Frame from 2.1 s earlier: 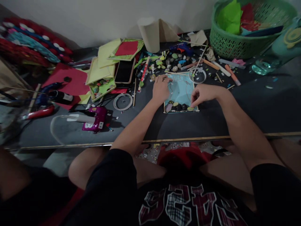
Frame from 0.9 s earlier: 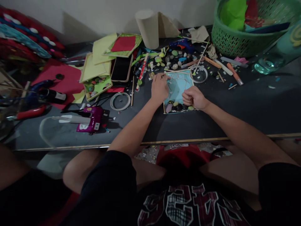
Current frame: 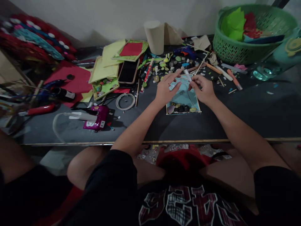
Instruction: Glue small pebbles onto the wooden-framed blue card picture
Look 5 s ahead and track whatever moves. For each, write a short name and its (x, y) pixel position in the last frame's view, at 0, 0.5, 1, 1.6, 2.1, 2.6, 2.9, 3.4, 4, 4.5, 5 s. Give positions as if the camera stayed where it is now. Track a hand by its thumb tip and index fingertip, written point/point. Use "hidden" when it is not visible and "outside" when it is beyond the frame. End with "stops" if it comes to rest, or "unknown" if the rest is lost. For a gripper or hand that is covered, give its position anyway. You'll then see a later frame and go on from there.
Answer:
thin white tape roll: (189, 77) (187, 78) (190, 76) (192, 87) (203, 83) (213, 80) stops
left hand: (180, 83)/(182, 72) (180, 88)/(187, 80) (181, 87)/(186, 81) (187, 89)/(184, 91) (182, 86)/(180, 88) (184, 87)/(183, 87) (183, 85)/(184, 83) (164, 83)/(160, 74) (159, 69)/(157, 74) (132, 67)/(154, 70) unknown
right hand: (189, 82)/(189, 83) (187, 86)/(185, 84) (188, 84)/(186, 84) (188, 90)/(188, 90) (199, 78)/(199, 81) (185, 84)/(185, 84) (185, 83)/(188, 85) (190, 83)/(190, 83) (190, 86)/(188, 80) (189, 85)/(187, 79) (189, 85)/(189, 73)

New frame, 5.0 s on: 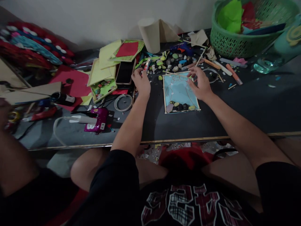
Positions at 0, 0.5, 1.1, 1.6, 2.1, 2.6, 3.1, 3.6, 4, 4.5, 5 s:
tan pebble: (148, 75) (148, 74) (185, 96) (185, 95) (186, 93) (187, 91) (183, 81) (181, 81) stops
right hand: (187, 82)/(187, 70) (187, 83)/(187, 71) (191, 77)/(191, 72) (190, 82)/(188, 74) (191, 81)/(190, 73) (185, 79)/(188, 74) (181, 86)/(184, 74) (180, 87)/(180, 73) (182, 87)/(179, 72) (180, 88)/(178, 75) (180, 89)/(179, 76)

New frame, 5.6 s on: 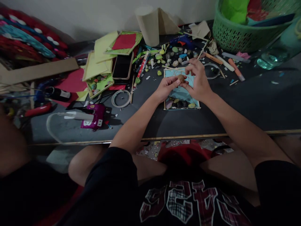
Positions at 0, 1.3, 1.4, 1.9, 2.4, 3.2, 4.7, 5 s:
right hand: (179, 87)/(180, 72) (185, 81)/(184, 67) (184, 82)/(182, 69) (182, 81)/(179, 68) (182, 80)/(180, 65) (185, 78)/(188, 62) (184, 77)/(184, 71) (184, 77)/(184, 69)

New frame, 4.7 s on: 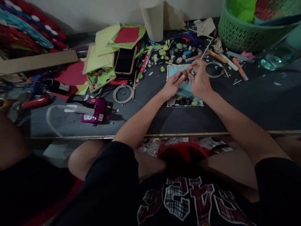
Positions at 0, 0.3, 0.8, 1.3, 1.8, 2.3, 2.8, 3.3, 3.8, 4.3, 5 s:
left hand: (186, 74)/(187, 80) (186, 74)/(188, 81) (185, 74)/(189, 81) (182, 70)/(186, 82) (182, 72)/(186, 84) (184, 73)/(186, 85) (185, 74)/(187, 85) (183, 71)/(187, 82) (183, 71)/(187, 83) (185, 71)/(187, 84) (182, 67)/(187, 83)
right hand: (189, 74)/(189, 68) (189, 74)/(189, 66) (192, 74)/(192, 66) (186, 76)/(190, 62) (187, 78)/(188, 65) (186, 77)/(186, 68) (191, 75)/(188, 69) (191, 76)/(193, 64) (186, 79)/(189, 66) (188, 79)/(186, 69) (189, 78)/(184, 76)

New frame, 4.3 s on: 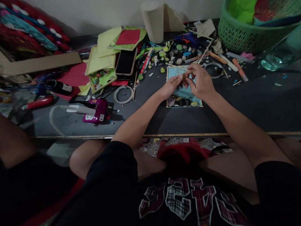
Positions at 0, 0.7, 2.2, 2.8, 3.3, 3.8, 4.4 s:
left hand: (184, 72)/(186, 85) (181, 68)/(186, 84) (176, 65)/(186, 79) (178, 65)/(186, 81) (179, 65)/(186, 80) (181, 68)/(188, 80) (185, 72)/(189, 82)
right hand: (187, 80)/(185, 70) (188, 79)/(183, 77) (205, 62)/(210, 47) (211, 62)/(218, 48) (209, 66)/(222, 44) (199, 63)/(197, 64) (185, 77)/(188, 78)

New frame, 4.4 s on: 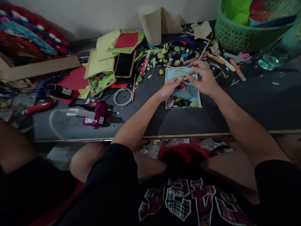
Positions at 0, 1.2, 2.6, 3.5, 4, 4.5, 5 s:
left hand: (183, 73)/(187, 83) (187, 78)/(188, 89) (184, 81)/(187, 78) (186, 82)/(190, 76) (183, 78)/(187, 75) (184, 77)/(185, 75) (186, 85)/(181, 83)
right hand: (183, 79)/(186, 79) (184, 81)/(184, 79) (184, 83)/(183, 69) (186, 80)/(184, 70) (190, 77)/(187, 70) (197, 66)/(195, 68) (181, 84)/(182, 82)

